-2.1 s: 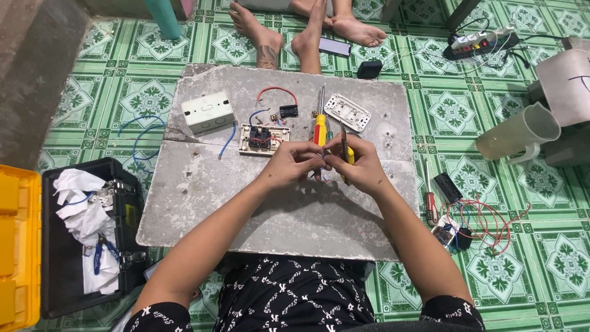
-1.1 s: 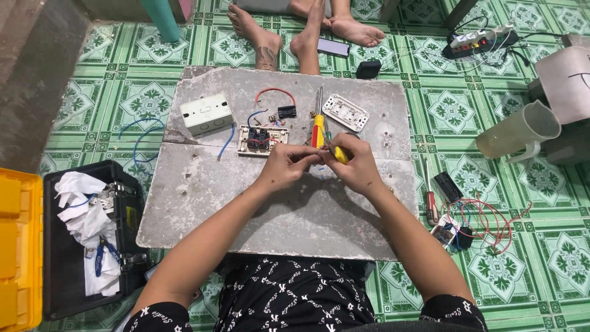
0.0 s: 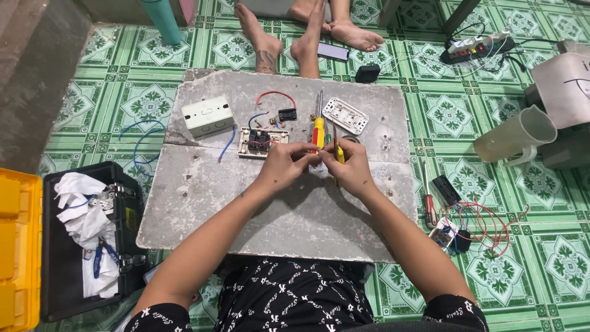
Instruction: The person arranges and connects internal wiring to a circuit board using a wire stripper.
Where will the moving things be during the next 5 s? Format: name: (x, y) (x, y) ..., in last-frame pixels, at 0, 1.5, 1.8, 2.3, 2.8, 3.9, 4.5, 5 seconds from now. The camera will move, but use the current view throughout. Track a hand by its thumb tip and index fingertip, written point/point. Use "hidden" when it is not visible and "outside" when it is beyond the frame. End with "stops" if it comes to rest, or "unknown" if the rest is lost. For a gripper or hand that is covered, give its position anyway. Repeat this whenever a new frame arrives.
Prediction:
yellow utility knife: (338, 155) (333, 168) (334, 169) (335, 170) (335, 170) (330, 203) (316, 202) (315, 199)
short blue wire: (319, 151) (312, 140) (312, 140) (313, 142) (315, 141) (301, 178) (294, 177) (294, 177)
left hand: (317, 157)/(322, 151) (311, 141)/(315, 144) (311, 141)/(315, 143) (312, 143)/(317, 144) (310, 143)/(317, 143) (297, 178)/(301, 177) (290, 175)/(294, 172) (290, 177)/(294, 173)
right hand: (320, 154)/(322, 153) (329, 154)/(314, 145) (332, 153)/(316, 144) (332, 151)/(317, 162) (329, 153)/(320, 161) (327, 198)/(322, 188) (314, 200)/(307, 189) (311, 197)/(305, 189)

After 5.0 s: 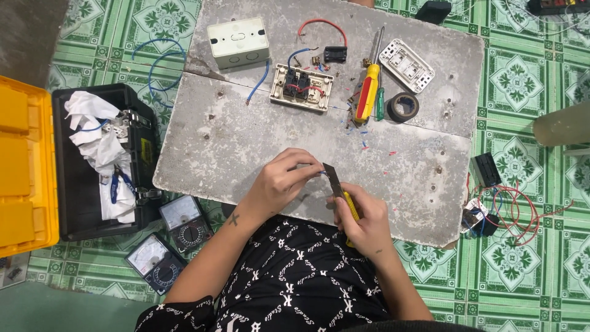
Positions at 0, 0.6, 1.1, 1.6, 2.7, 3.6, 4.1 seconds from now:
yellow utility knife: (344, 201) (341, 204) (340, 204) (339, 203) (336, 198) (339, 187) (338, 186)
short blue wire: (323, 171) (320, 174) (319, 178) (319, 175) (315, 169) (315, 161) (318, 160)
left hand: (317, 170)/(323, 167) (314, 173)/(320, 173) (313, 177)/(318, 176) (313, 174)/(318, 173) (310, 167)/(319, 167) (311, 163)/(314, 158) (315, 160)/(317, 159)
right hand: (340, 198)/(333, 186) (338, 200)/(330, 188) (335, 201)/(328, 189) (335, 200)/(328, 187) (331, 207)/(333, 169) (336, 193)/(339, 174) (334, 192)/(340, 171)

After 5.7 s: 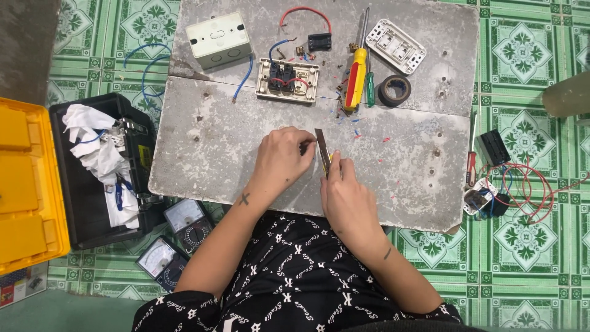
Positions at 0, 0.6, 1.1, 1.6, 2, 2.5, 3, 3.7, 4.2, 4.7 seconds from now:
yellow utility knife: (328, 166) (324, 166) (325, 171) (325, 173) (365, 172) (427, 170) (461, 250) stops
short blue wire: (314, 140) (315, 140) (315, 138) (316, 136) (318, 132) (328, 136) (339, 136) (340, 141) (349, 125) (345, 131)
cream socket plate with black modules and wiring: (288, 80) (288, 80) (288, 80) (288, 80) (288, 80) (288, 80) (288, 80) (288, 80) (300, 135) (305, 163)
right hand: (326, 179)/(337, 154) (334, 183)/(338, 155) (334, 188)/(336, 160) (335, 191)/(337, 165) (361, 179)/(374, 151) (413, 175)/(422, 150) (366, 161)/(364, 136) (362, 128)/(354, 125) (360, 127)/(351, 119) (351, 134)/(342, 122)

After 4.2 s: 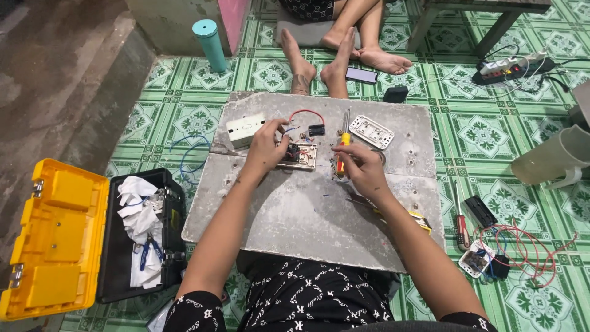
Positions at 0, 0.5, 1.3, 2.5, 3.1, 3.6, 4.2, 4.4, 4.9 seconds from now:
short blue wire: (334, 153) (329, 155) (325, 152) (316, 157) (324, 152) (324, 147) (323, 150) stops
cream socket plate with black modules and wiring: (296, 155) (296, 155) (309, 156) (309, 156) (319, 157) stops
left hand: (286, 137)/(288, 125) (287, 137)/(294, 116) (273, 107)/(287, 119) (297, 127)/(300, 126) (321, 152)/(321, 146) (319, 144)/(320, 144) (315, 147)/(318, 147) (315, 151)/(317, 152) (309, 145)/(314, 146)
right hand: (341, 155)/(335, 149) (334, 157)/(327, 148) (333, 156)/(327, 148) (324, 163)/(320, 161) (330, 150)/(327, 151) (328, 148)/(326, 141) (330, 149)/(325, 145) (330, 151)/(325, 148) (326, 153)/(323, 149)

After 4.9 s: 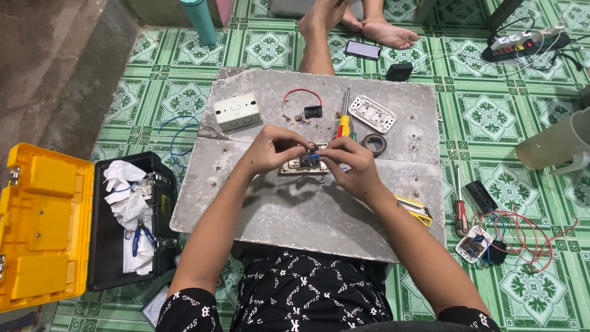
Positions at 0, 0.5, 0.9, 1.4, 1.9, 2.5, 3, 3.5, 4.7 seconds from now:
left hand: (303, 149)/(308, 149) (290, 156)/(300, 152) (294, 163)/(302, 156) (295, 159)/(302, 157) (294, 159)/(298, 157) (295, 162)/(300, 154) (294, 162)/(299, 158) (294, 165)/(297, 163) (299, 158)/(305, 152)
right hand: (320, 156)/(317, 153) (313, 158)/(308, 153) (313, 159)/(307, 154) (313, 159)/(307, 154) (312, 159)/(306, 155) (313, 159)/(307, 155) (313, 161)/(306, 156) (311, 164)/(305, 158) (317, 158)/(311, 152)

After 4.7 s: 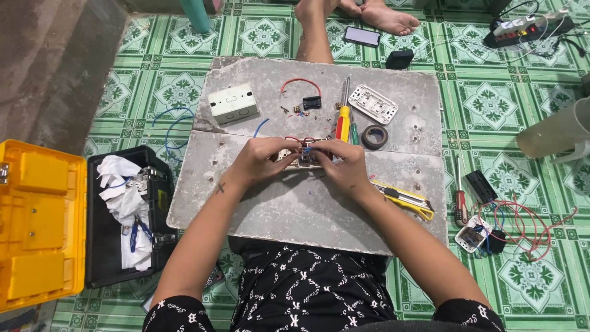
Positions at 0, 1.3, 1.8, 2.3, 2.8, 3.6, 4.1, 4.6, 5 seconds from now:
left hand: (295, 152)/(301, 146) (295, 156)/(297, 159) (295, 157)/(301, 149) (295, 152)/(297, 152) (295, 158)/(296, 160) stops

